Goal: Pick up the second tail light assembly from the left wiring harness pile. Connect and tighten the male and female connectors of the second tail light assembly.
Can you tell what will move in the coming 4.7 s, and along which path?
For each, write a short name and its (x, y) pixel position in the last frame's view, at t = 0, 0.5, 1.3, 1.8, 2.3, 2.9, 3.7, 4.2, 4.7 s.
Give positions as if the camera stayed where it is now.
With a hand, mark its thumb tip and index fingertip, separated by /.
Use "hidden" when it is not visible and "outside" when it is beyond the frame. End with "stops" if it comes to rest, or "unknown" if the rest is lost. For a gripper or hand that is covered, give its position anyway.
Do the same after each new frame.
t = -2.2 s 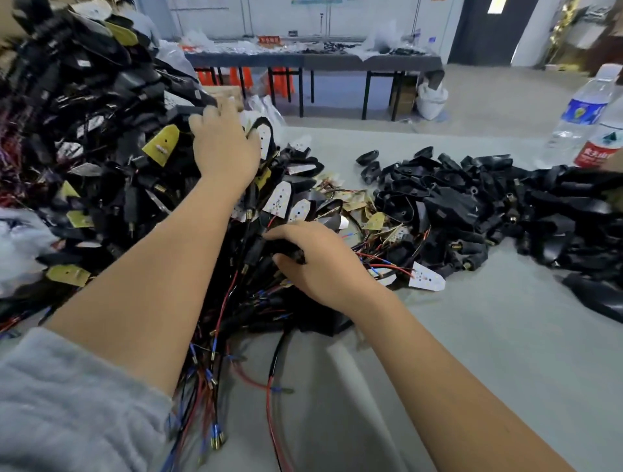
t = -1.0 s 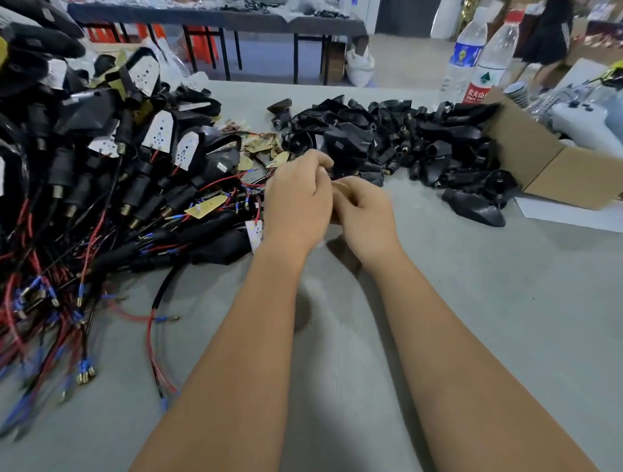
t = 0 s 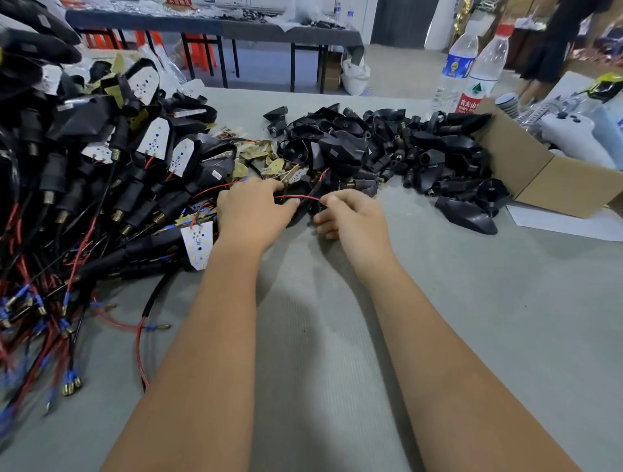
LED board with red-black cable: (317, 200) (327, 173) (346, 208) (340, 220) (314, 241) (326, 183) (387, 275) (330, 185) (415, 217)
left hand: (300, 195)/(283, 187) (285, 176)/(280, 193) (341, 209)/(332, 181) (323, 187)/(325, 195) (321, 173)/(332, 174) (208, 166)/(206, 164) (321, 188)/(345, 176) (241, 143)/(268, 138) (265, 152)/(299, 161)
right hand: (330, 201)/(319, 204) (316, 176)/(297, 186) (389, 177)/(380, 181) (367, 176)/(366, 173) (290, 198)/(278, 194) (366, 155)/(347, 162) (364, 176)/(360, 185) (370, 188)/(360, 186) (318, 183)/(310, 187)

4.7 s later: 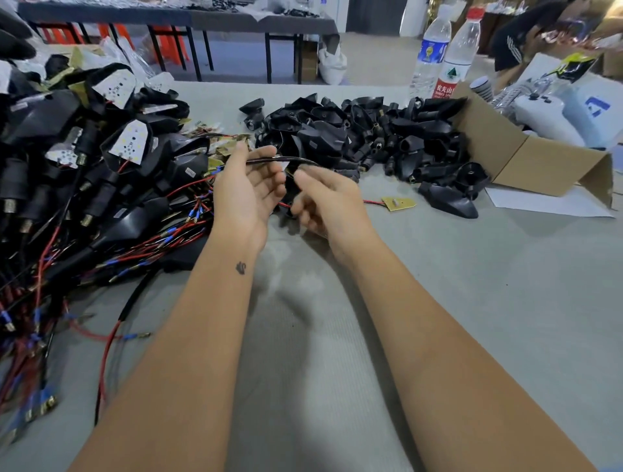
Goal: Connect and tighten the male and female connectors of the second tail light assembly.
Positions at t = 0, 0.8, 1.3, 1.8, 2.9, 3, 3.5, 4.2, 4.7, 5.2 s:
LED board with red-black cable: (397, 203) (403, 193) (419, 179) (489, 156) (342, 74) (335, 77) (315, 91) (417, 130) (429, 193) (490, 238)
black tail light housing: hidden hidden hidden hidden (337, 195) (331, 191) (325, 178) (275, 162) (290, 152) (293, 168)
left hand: (242, 145)/(277, 153) (248, 152)/(293, 167) (216, 145)/(273, 151) (275, 159)/(295, 164) (296, 167)/(322, 185) (291, 167)/(318, 184) (282, 192)/(287, 157) (263, 155)/(286, 167) (283, 150)/(291, 171) (296, 163)/(292, 181)
right hand: (298, 174)/(290, 179) (324, 171)/(325, 183) (371, 147)/(359, 153) (404, 141)/(396, 140) (357, 185)/(345, 179) (351, 183)/(340, 171) (338, 179)/(328, 165) (400, 160)/(347, 160) (345, 156)/(333, 170) (377, 154)/(367, 163)

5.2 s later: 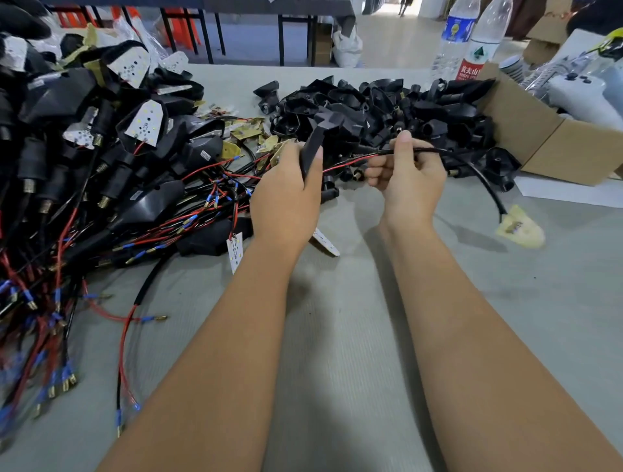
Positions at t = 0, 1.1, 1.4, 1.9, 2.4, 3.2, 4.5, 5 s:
LED board with red-black cable: (521, 228) (508, 210) (512, 213) (510, 215) (511, 215) (499, 222) (443, 201) (443, 210)
black tail light housing: (311, 151) (294, 151) (315, 164) (322, 162) (328, 158) (341, 141) (335, 147) (330, 151)
left hand: (315, 145)/(310, 165) (283, 156)/(290, 146) (333, 165)/(317, 140) (339, 182)/(322, 137) (320, 161)/(322, 147) (307, 143)/(319, 136) (268, 128)/(297, 118) (280, 140)/(295, 138)
right hand: (400, 137)/(389, 146) (380, 142)/(368, 154) (362, 144)/(362, 146) (359, 149)/(363, 145) (355, 152)/(361, 149) (341, 151)/(342, 147) (359, 143)/(366, 133) (357, 144)/(352, 138)

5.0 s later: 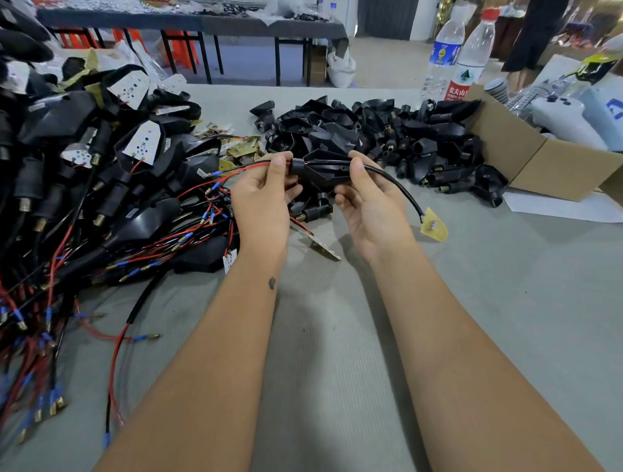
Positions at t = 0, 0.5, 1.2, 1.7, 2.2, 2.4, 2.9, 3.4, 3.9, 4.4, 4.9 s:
LED board with red-black cable: (434, 226) (440, 225) (393, 181) (345, 170) (328, 186) (321, 193) (318, 187) (298, 203) (314, 245) (327, 262) (328, 290)
black tail light housing: (324, 169) (325, 171) (336, 167) (303, 163) (307, 173) (307, 183) (313, 186) (298, 207) (313, 252) (326, 270) (329, 292)
left hand: (275, 159)/(290, 157) (281, 160)/(297, 166) (305, 159)/(316, 146) (271, 159)/(279, 145) (286, 162)/(297, 148) (270, 163)/(297, 157) (263, 162)/(301, 171) (257, 152)/(300, 181) (328, 185)/(323, 223) (340, 209)/(319, 247) (243, 124)/(266, 122)
right hand: (350, 163)/(345, 156) (335, 168)/(342, 157) (340, 170)/(344, 155) (352, 175)/(347, 178) (335, 190)/(332, 198) (328, 194)/(326, 204) (313, 190)/(347, 177) (290, 203)/(317, 203) (342, 162)/(321, 178) (339, 179)/(333, 182) (318, 208)/(315, 208)

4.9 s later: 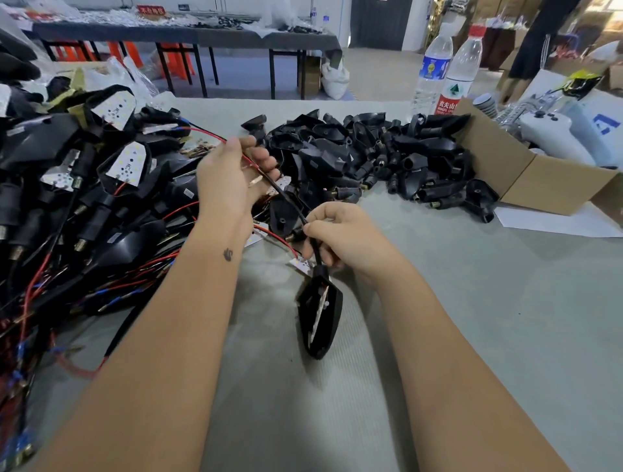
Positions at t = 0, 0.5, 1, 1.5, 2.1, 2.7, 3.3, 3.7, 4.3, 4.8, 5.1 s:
LED board with red-black cable: (318, 313) (323, 378) (305, 432) (298, 442) (294, 440) (288, 438) (291, 438) (286, 432) (285, 433) (297, 405) (295, 396)
black tail light housing: (319, 315) (314, 369) (326, 409) (325, 409) (322, 408) (321, 411) (321, 411) (312, 420) (316, 418) (310, 415) (307, 407)
black cylindrical connector: (306, 233) (306, 233) (322, 223) (368, 193) (361, 196) (359, 199) (338, 200) (349, 196) (331, 201) (332, 211) (327, 212)
left hand: (230, 145)/(253, 142) (273, 174)/(284, 178) (292, 196)/(299, 195) (327, 216)/(331, 226) (318, 211)/(321, 218) (318, 205)/(320, 212) (318, 200)/(324, 209) (335, 195)/(340, 203) (312, 194)/(318, 213) (318, 197)/(319, 219) (308, 196)/(327, 205)
right hand: (307, 228)/(304, 229) (328, 236)/(299, 218) (321, 224)/(320, 214) (374, 184)/(369, 188) (365, 183)/(367, 190) (363, 184)/(371, 193) (340, 195)/(343, 193) (350, 196)/(348, 189) (338, 193)/(332, 197) (370, 189)/(358, 191) (347, 195)/(337, 197)

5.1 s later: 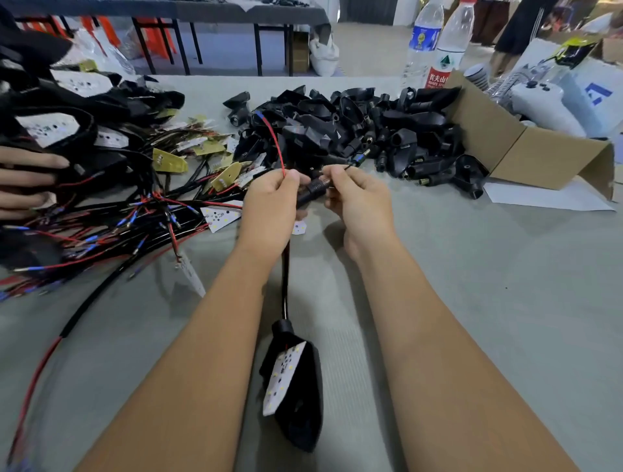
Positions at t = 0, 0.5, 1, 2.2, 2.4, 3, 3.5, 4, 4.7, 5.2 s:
LED board with red-black cable: (282, 378) (279, 371) (276, 416) (288, 381) (295, 376) (297, 377) (299, 374) (299, 373) (297, 381) (300, 378)
black tail light housing: (295, 387) (289, 384) (291, 421) (298, 395) (304, 391) (307, 392) (308, 391) (308, 389) (308, 397) (310, 394)
black cylindrical connector: (311, 191) (321, 195) (300, 212) (336, 179) (340, 177) (329, 179) (325, 184) (328, 181) (323, 182) (322, 181)
left hand: (292, 175)/(311, 183) (247, 153)/(267, 147) (261, 159)/(276, 166) (308, 189)/(319, 181) (298, 181)/(306, 173) (300, 187)/(301, 176) (305, 190)/(307, 182) (298, 190)/(307, 168) (293, 182)/(297, 164) (295, 185)/(294, 184)
right hand: (332, 172)/(321, 174) (351, 171)/(338, 175) (293, 209)/(292, 191) (356, 170)/(352, 168) (358, 169)/(355, 167) (342, 167)/(346, 167) (339, 171)/(343, 169) (340, 169)/(344, 171) (335, 170)/(339, 172) (330, 172)/(334, 172)

